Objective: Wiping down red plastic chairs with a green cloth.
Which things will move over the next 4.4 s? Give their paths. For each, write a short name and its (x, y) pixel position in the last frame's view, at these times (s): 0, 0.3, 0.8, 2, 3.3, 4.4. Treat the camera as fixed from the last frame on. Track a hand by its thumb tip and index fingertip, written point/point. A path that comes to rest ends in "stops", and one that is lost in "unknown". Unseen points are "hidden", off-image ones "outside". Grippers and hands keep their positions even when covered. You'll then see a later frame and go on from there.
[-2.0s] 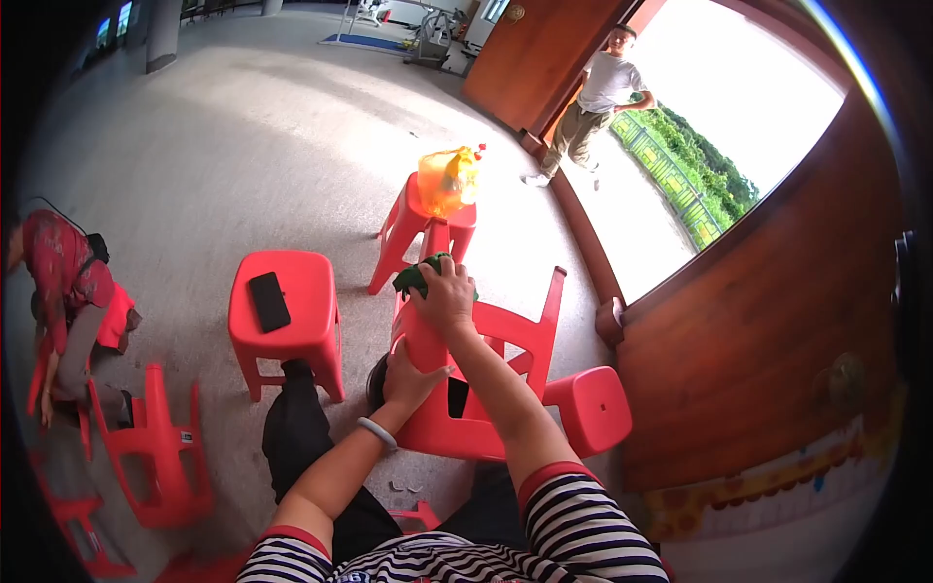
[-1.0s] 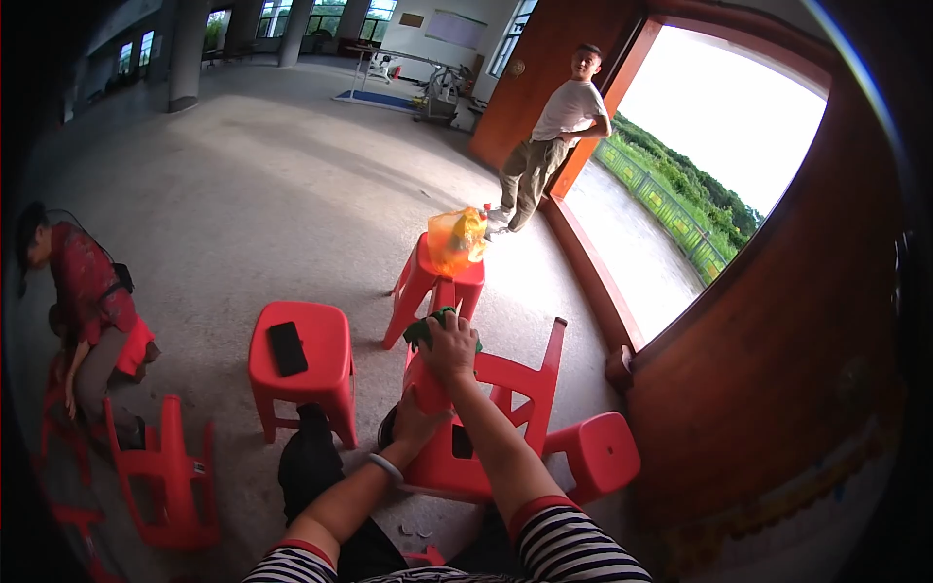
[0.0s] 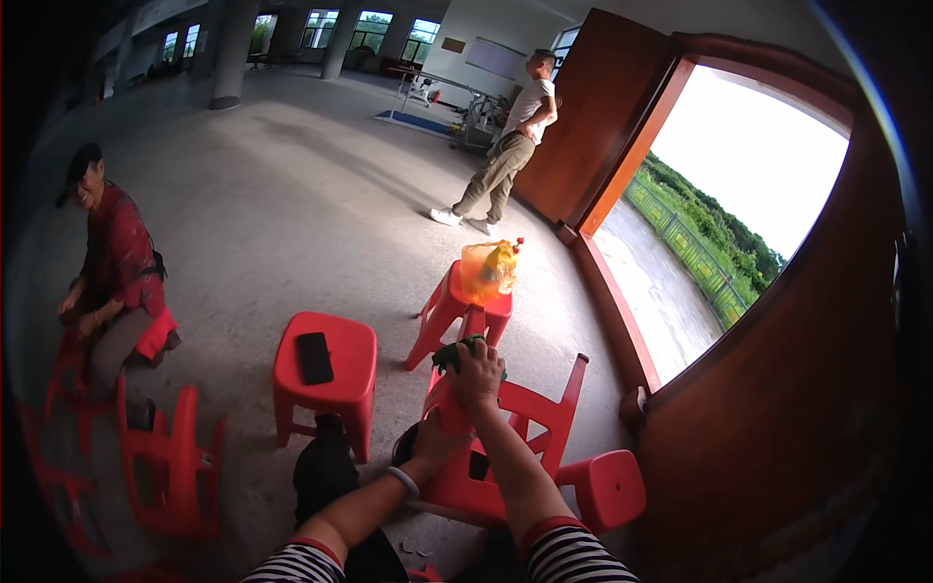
green cloth: (455, 354) (456, 354) (456, 353) (456, 353) (463, 315) (463, 314)
right hand: (450, 367)/(459, 347) (452, 367)/(461, 346) (453, 367)/(461, 347) (454, 366)/(463, 345) (464, 323)/(475, 307) (463, 325)/(474, 308)

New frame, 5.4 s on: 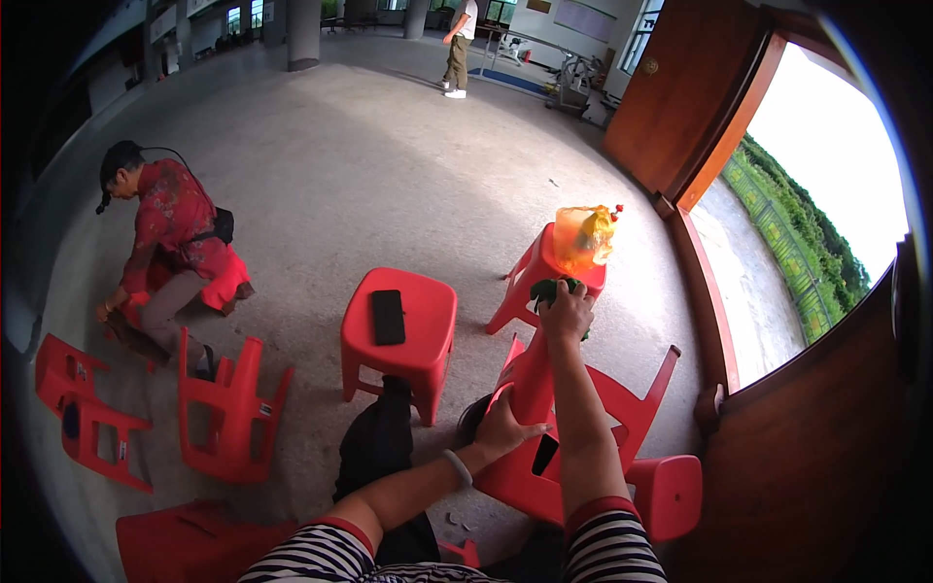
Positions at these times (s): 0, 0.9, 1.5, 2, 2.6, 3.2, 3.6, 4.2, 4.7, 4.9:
green cloth: (548, 291) (515, 401) (502, 429) (524, 353) (541, 286) (548, 297) (547, 311) (555, 295) (556, 283) (547, 297)
left hand: (547, 429)/(507, 385) (476, 377)/(505, 377) (462, 372)/(502, 387) (485, 384)/(506, 393) (536, 406)/(514, 414) (541, 412)/(516, 417) stops
right hand: (549, 302)/(563, 284) (497, 419)/(512, 401) (500, 449)/(511, 426) (513, 362)/(524, 344) (543, 295)/(557, 277) (554, 302)/(563, 285) (551, 318)/(560, 301) (560, 299)/(568, 283) (560, 291)/(568, 276) (554, 303)/(563, 286)

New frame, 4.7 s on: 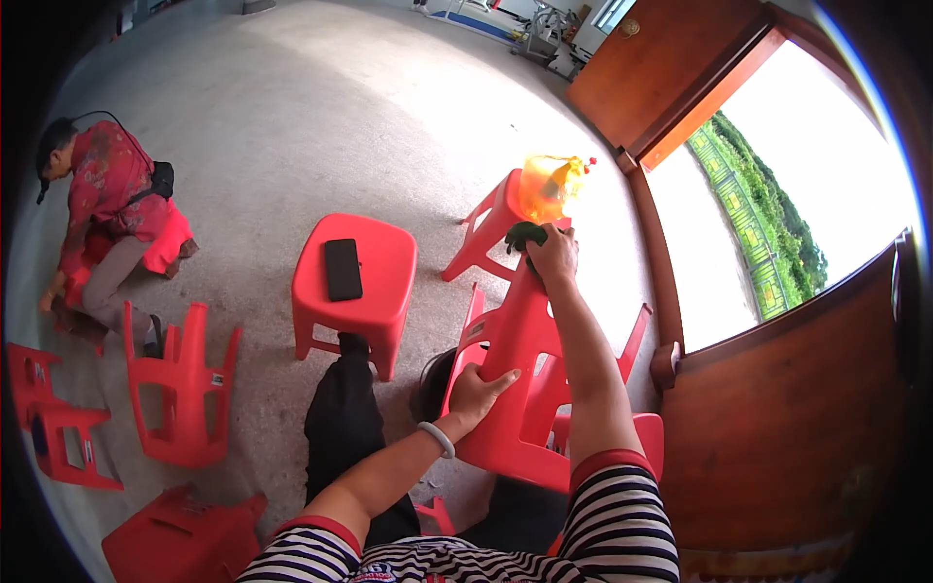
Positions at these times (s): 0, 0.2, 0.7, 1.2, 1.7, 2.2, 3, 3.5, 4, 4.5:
green cloth: (526, 235) (517, 249) (496, 345) (514, 239) (510, 293) (507, 307) (514, 312) (603, 342) (609, 365) (588, 373)
left hand: (519, 372)/(494, 378) (515, 373)/(491, 379) (516, 377)/(489, 370) (513, 376)/(491, 382) (513, 370)/(491, 376) (514, 370)/(495, 376) (503, 364)/(484, 367) (506, 364)/(485, 368) (492, 354)/(473, 359) (498, 346)/(456, 315)
right hand: (531, 243)/(539, 228) (525, 257)/(534, 239) (493, 358)/(498, 341) (522, 249)/(530, 231) (511, 306)/(519, 285) (503, 322)/(514, 300) (507, 328)/(519, 310) (603, 351)/(614, 352) (601, 387)/(609, 387) (574, 394)/(591, 392)

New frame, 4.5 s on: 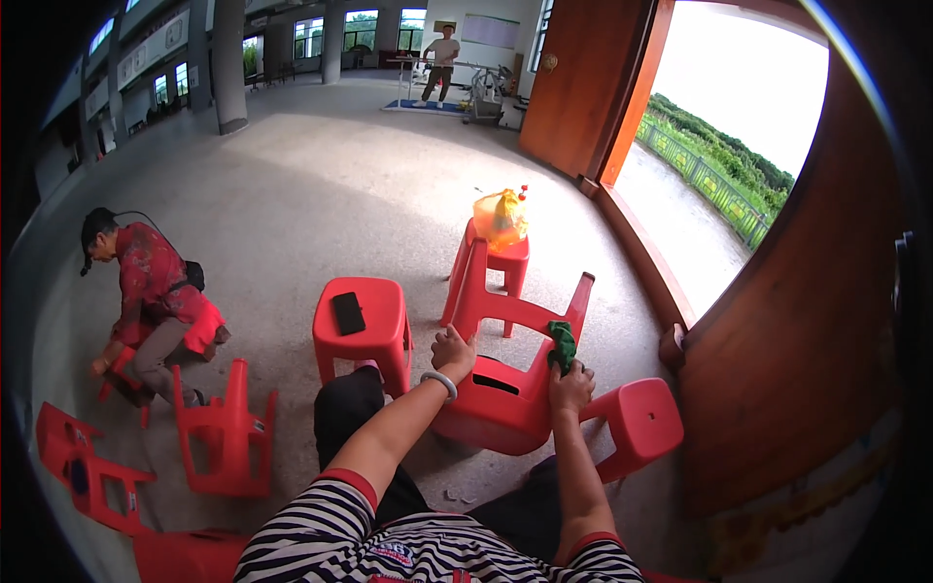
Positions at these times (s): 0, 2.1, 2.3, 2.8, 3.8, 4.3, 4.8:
green cloth: (563, 345) (558, 367) (554, 378) (539, 379) (575, 335) (540, 393) (538, 387)
left hand: (481, 341)/(445, 326) (469, 352)/(448, 319) (472, 351)/(454, 318) (470, 354)/(453, 318) (470, 350)/(454, 319) (479, 355)/(458, 323) (525, 400)/(513, 401)
right hand: (555, 366)/(573, 363) (553, 387)/(571, 386) (549, 400)/(568, 393) (538, 389)/(551, 374) (570, 348)/(584, 343) (535, 403)/(552, 393) (534, 399)/(552, 389)

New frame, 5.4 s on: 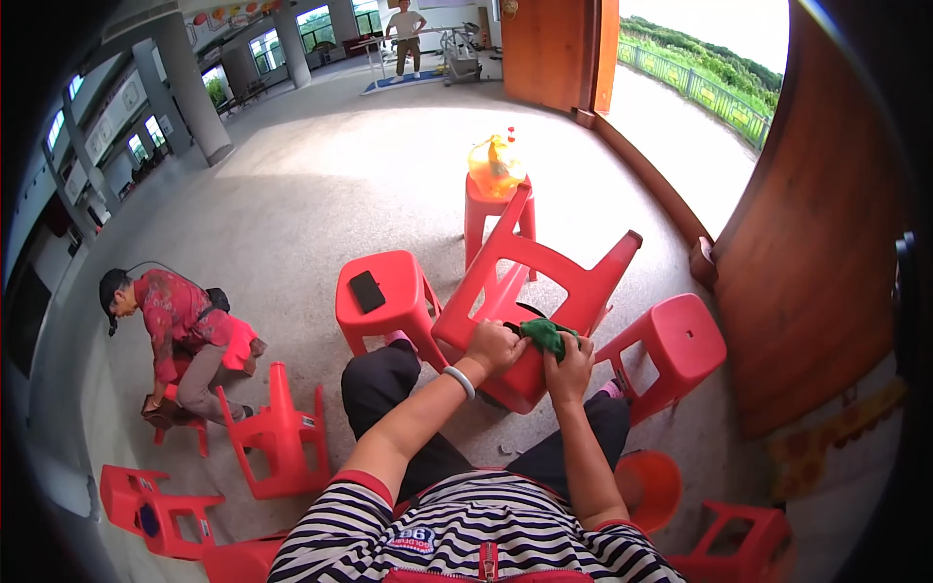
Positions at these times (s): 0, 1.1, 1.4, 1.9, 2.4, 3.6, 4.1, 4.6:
green cloth: (545, 335) (598, 267) (622, 253) (608, 259) (602, 264) (590, 268) (598, 258) (618, 251)
left hand: (529, 341)/(512, 350) (555, 332)/(535, 337) (560, 338)/(537, 336) (571, 331)/(549, 327) (574, 329)/(555, 322) (560, 332)/(533, 329) (550, 332)/(521, 327) (558, 337)/(529, 332)
right hand: (551, 347)/(564, 333) (597, 268)/(605, 260) (619, 247)/(626, 241) (598, 260)/(615, 248) (591, 269)/(610, 255) (573, 273)/(593, 259) (586, 264)/(599, 253) (610, 255)/(624, 246)

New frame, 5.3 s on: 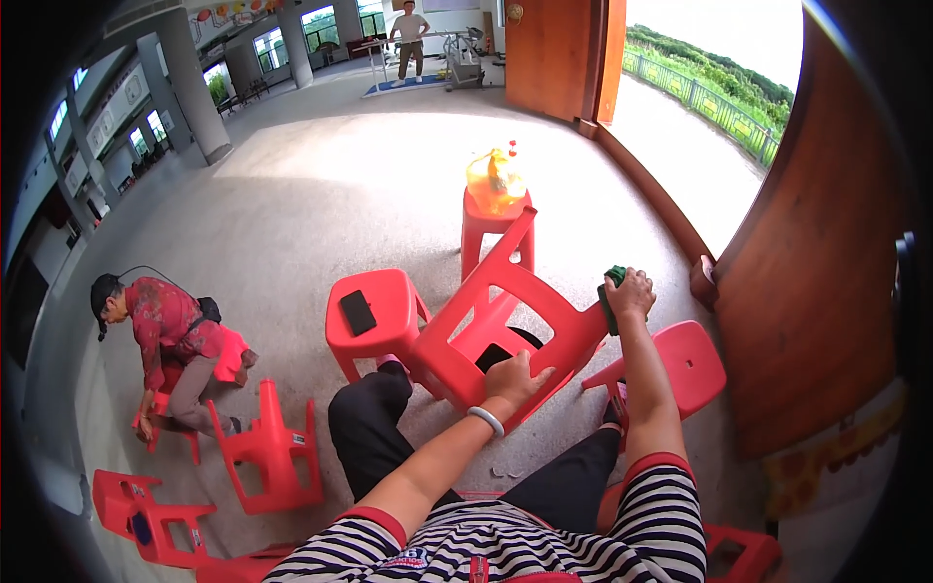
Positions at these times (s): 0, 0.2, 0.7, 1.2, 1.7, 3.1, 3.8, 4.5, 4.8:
green cloth: (612, 286) (601, 290) (580, 305) (589, 301) (600, 288) (611, 287) (587, 311) (606, 287) (607, 288)
right hand: (606, 281)/(627, 275) (594, 292)/(614, 283) (576, 305)/(597, 293) (583, 303)/(602, 291) (598, 287)/(616, 281) (608, 280)/(619, 277) (587, 304)/(602, 301) (607, 283)/(621, 282) (608, 283)/(621, 282)

